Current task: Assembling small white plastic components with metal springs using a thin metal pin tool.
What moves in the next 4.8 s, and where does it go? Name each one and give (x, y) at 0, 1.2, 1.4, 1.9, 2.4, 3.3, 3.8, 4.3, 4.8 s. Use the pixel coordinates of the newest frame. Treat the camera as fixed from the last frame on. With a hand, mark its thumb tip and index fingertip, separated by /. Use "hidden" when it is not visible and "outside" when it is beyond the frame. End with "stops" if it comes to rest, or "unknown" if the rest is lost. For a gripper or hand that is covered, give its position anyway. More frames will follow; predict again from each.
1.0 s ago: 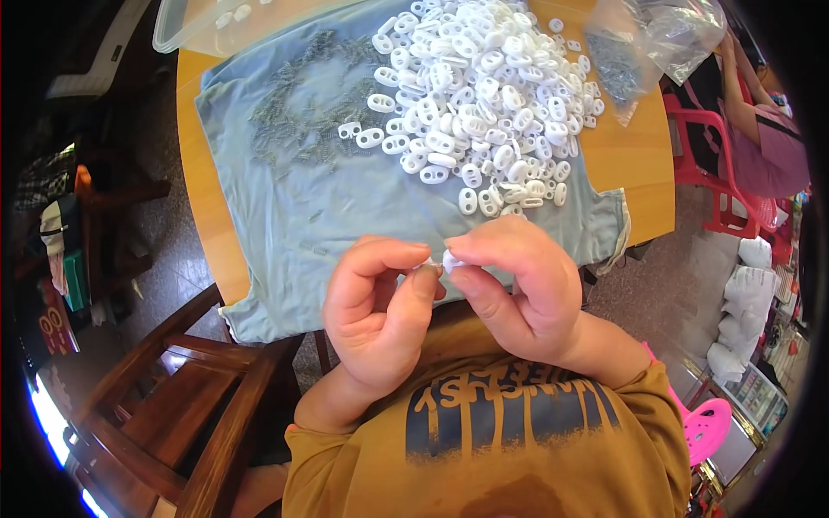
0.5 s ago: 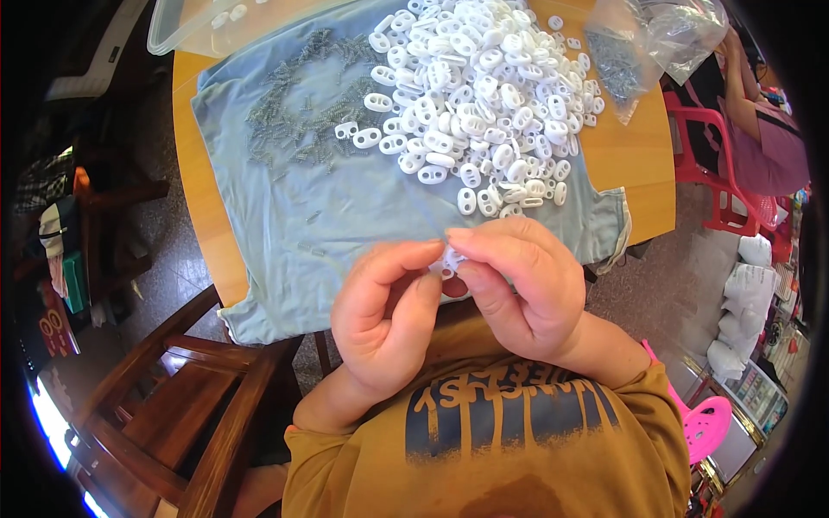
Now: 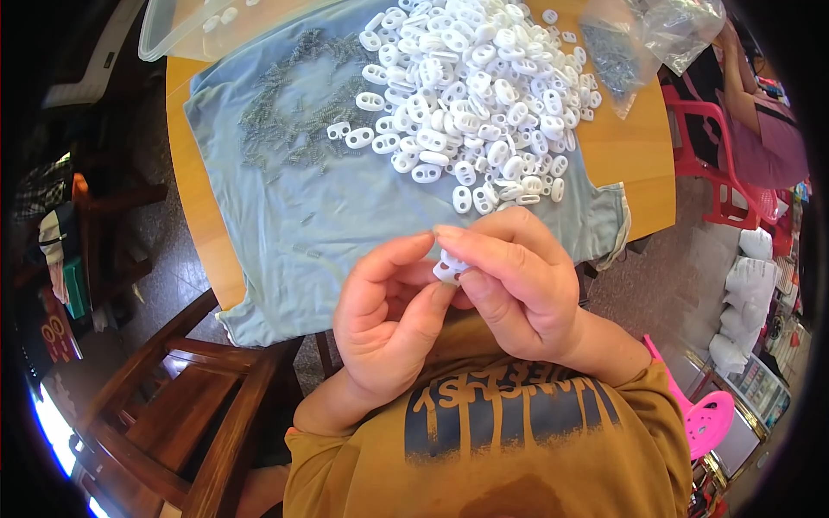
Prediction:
white plastic cord lock: (449, 267) (450, 250) (449, 247) (438, 247) (431, 254) (456, 268) (465, 277) (460, 280) (467, 271)
left hand: (439, 293)/(418, 232) (448, 274)/(421, 220) (454, 279)/(435, 227) (437, 271)/(416, 222) (428, 273)/(403, 226) (443, 300)/(428, 232) (454, 306)/(438, 247) (453, 306)/(436, 253) (465, 300)/(456, 232)
right hand: (463, 276)/(448, 236) (465, 259)/(454, 221) (465, 259)/(454, 220) (455, 250)/(446, 221) (451, 259)/(441, 229) (465, 294)/(449, 236) (468, 298)/(458, 247) (468, 299)/(463, 258) (473, 290)/(468, 249)

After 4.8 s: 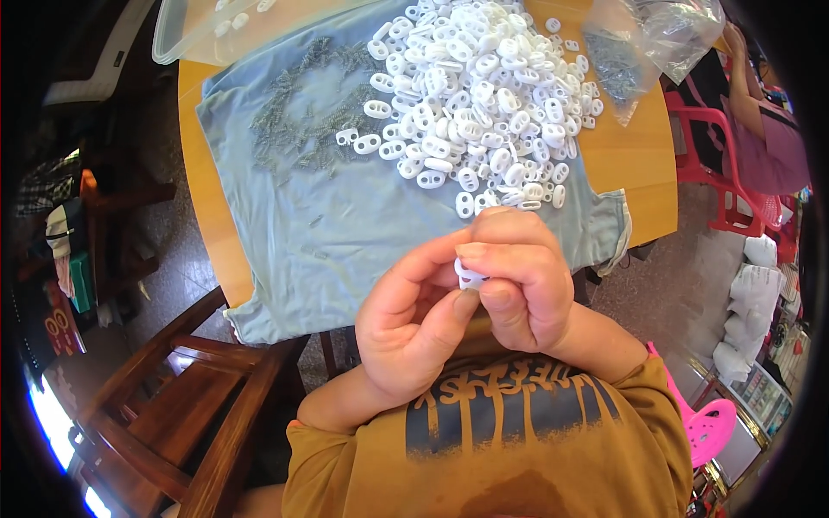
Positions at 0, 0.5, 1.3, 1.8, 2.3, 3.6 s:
white plastic cord lock: (468, 273) (471, 282) (452, 291) (453, 295) (451, 289) hidden
left hand: (466, 302)/(458, 237) (467, 312)/(455, 250) (456, 313)/(439, 272) (450, 325)/(438, 275) (442, 306)/(430, 261) outside
right hand: (473, 291)/(469, 252) (472, 304)/(478, 266) (457, 302)/(464, 279) (454, 322)/(463, 280) (443, 313)/(461, 277) (453, 310)/(456, 300)

